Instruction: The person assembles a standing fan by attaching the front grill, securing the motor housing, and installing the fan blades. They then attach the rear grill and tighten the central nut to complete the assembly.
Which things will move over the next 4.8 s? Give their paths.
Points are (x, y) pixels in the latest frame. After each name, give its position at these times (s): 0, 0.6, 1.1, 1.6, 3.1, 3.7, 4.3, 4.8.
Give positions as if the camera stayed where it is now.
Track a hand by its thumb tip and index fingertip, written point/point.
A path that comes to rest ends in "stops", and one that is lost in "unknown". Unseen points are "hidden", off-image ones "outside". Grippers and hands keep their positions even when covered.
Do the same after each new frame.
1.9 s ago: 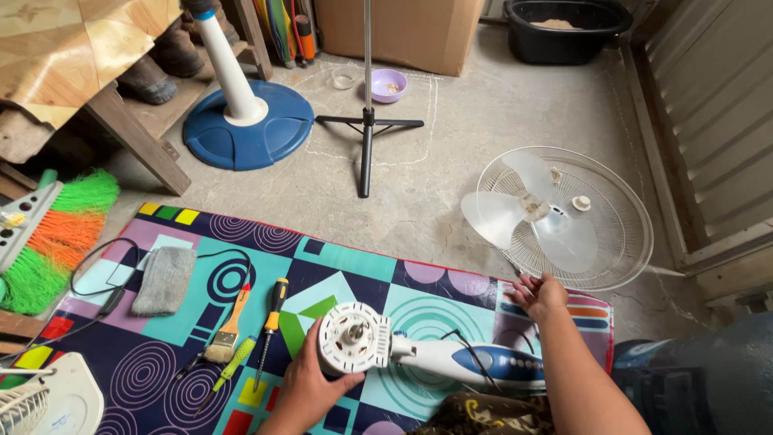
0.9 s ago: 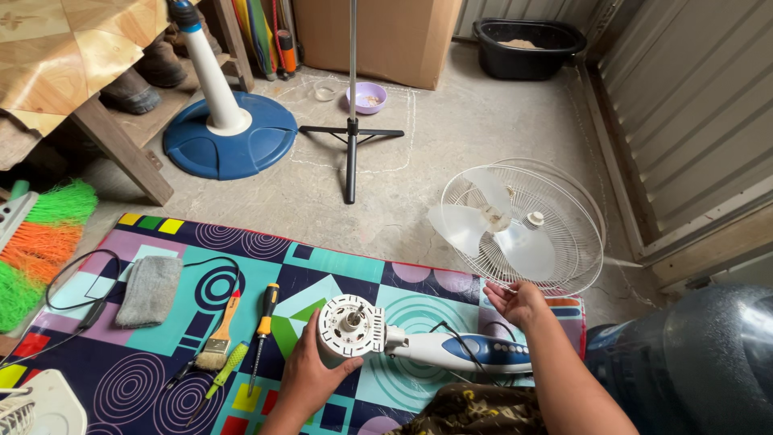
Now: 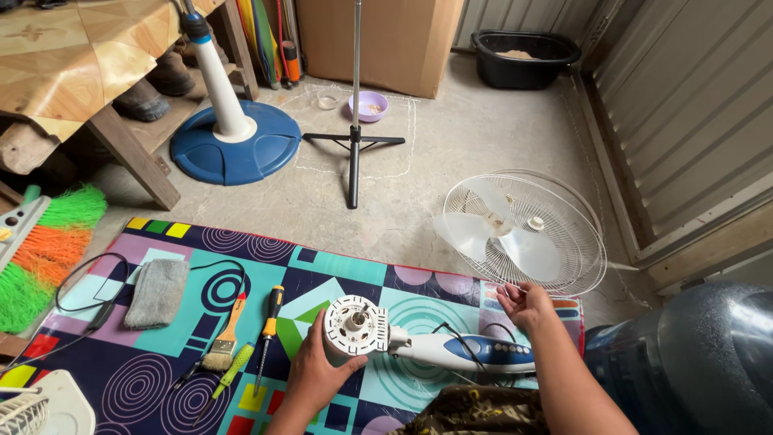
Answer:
white wire rear fan grill: (523, 236) (530, 227) (430, 190) (275, 202) (252, 276) (262, 213) (384, 166) (372, 321)
translucent fan blade: (499, 225) (497, 213) (388, 192) (237, 291) outside stops
white fan motor housing with blue control column: (420, 346) (422, 348) (409, 345) (399, 344) (375, 341) (401, 353) (411, 353) (429, 351)
white plastic grill lock nut: hidden hidden hidden hidden (198, 320) (279, 288) stops
small white blade cap knob: (535, 224) (544, 211) (435, 156) (260, 149) (220, 319) (256, 343) stops
right hand: (522, 283)/(513, 283) (513, 280)/(506, 281) (439, 276)/(430, 284) (358, 268)/(356, 282) (328, 273)/(337, 279) (372, 236)/(370, 214) (490, 227)/(497, 210) (471, 285)/(461, 282)

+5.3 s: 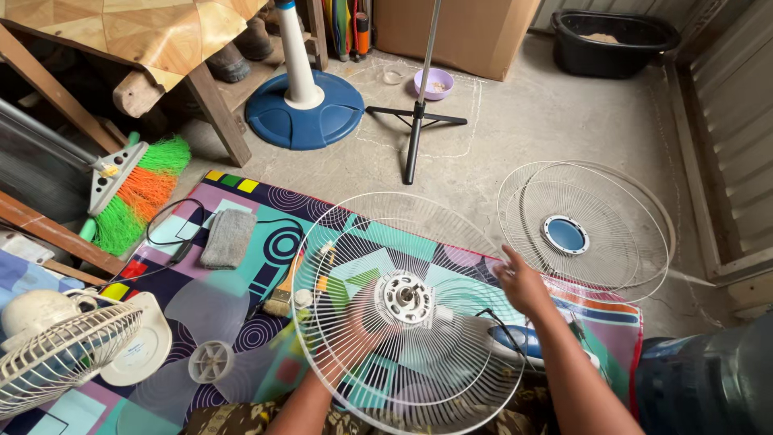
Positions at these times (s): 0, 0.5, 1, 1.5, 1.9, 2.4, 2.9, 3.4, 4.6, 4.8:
white fan motor housing with blue control column: (465, 326) (486, 331) (493, 334) stops
white plastic grill lock nut: (329, 251) (329, 251) (329, 251) (329, 251) (329, 251) (329, 251) (295, 239) (399, 275) (404, 293) (401, 292)
left hand: (391, 321)/(372, 281) (385, 322)/(370, 282) (380, 324)/(370, 284) (375, 327)/(369, 286) (366, 329)/(364, 287) (322, 270)/(313, 246) (299, 249)/(289, 250) (388, 277)/(387, 273) (396, 322)/(387, 268) (396, 325)/(386, 269)
right hand: (492, 266)/(504, 243) (401, 327)/(414, 284) (407, 333)/(404, 278) (403, 331)/(405, 275) (399, 329)/(404, 276) (401, 325)/(407, 274) (400, 325)/(407, 274) (399, 331)/(415, 268) (405, 314)/(415, 282) (404, 314)/(415, 282)

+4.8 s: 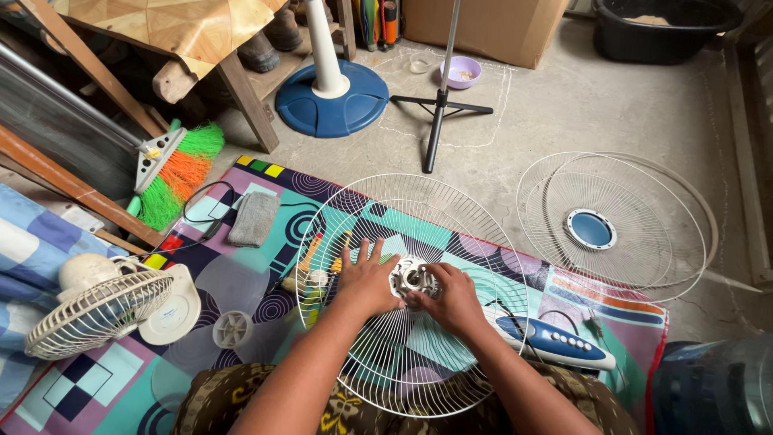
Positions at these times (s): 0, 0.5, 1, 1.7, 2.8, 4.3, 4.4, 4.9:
right hand: (411, 299)/(425, 268) (410, 299)/(430, 277) (414, 302)/(416, 268) (415, 297)/(417, 268) (413, 303)/(416, 264) (418, 298)/(407, 268) (417, 299)/(409, 268) (411, 300)/(432, 273)

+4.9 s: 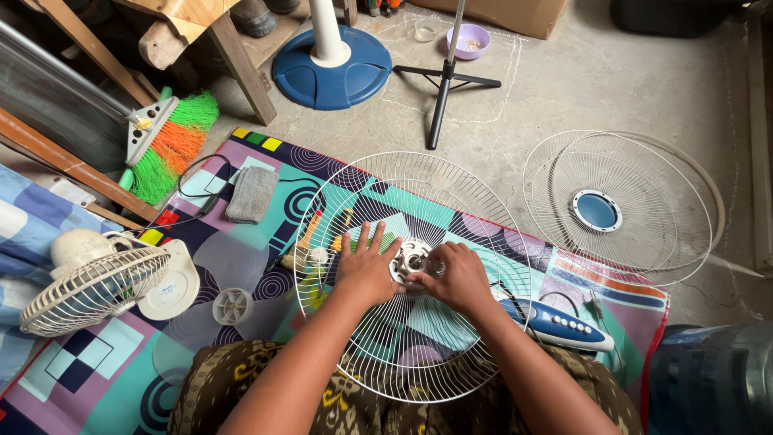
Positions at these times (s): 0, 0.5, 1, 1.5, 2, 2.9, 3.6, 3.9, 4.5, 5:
right hand: (412, 282)/(433, 255) (415, 286)/(421, 242) (409, 280)/(429, 254) (416, 286)/(424, 244) (414, 293)/(412, 245) (413, 293)/(424, 246) (424, 305)/(424, 252) (422, 304)/(423, 252) (421, 304)/(422, 251) (420, 299)/(420, 246)

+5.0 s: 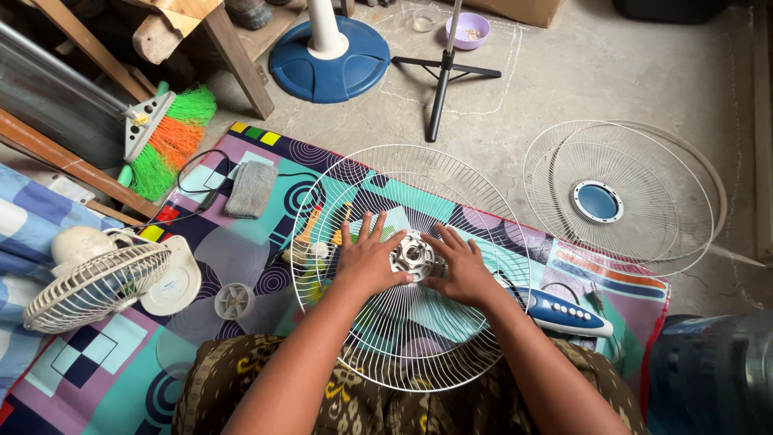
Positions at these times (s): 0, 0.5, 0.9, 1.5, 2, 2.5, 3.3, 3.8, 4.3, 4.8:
right hand: (421, 288)/(422, 235) (418, 287)/(420, 239) (417, 287)/(425, 241) (417, 289)/(421, 239) (416, 290)/(424, 243) (418, 282)/(434, 263) (420, 275)/(431, 255) (414, 276)/(416, 237) (412, 274)/(422, 246) (410, 277)/(424, 248)

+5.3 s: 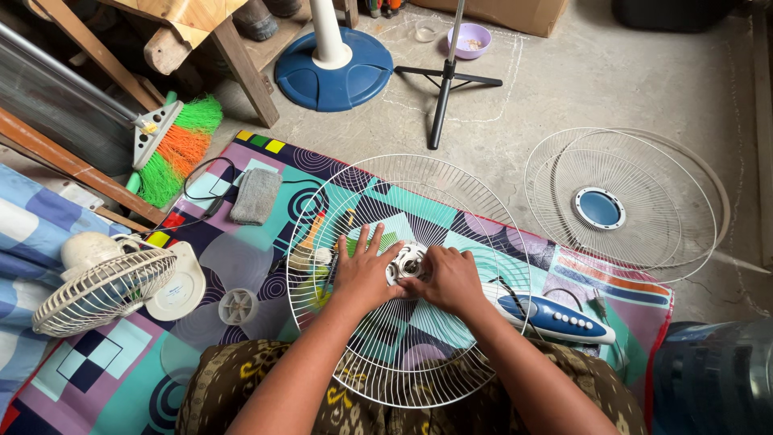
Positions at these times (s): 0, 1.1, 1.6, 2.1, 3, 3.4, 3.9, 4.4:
right hand: (403, 286)/(429, 266) (412, 293)/(427, 263) (408, 288)/(410, 247) (424, 287)/(409, 250) (409, 289)/(402, 242) (409, 288)/(405, 237) (398, 283)/(409, 245) (405, 286)/(410, 255)

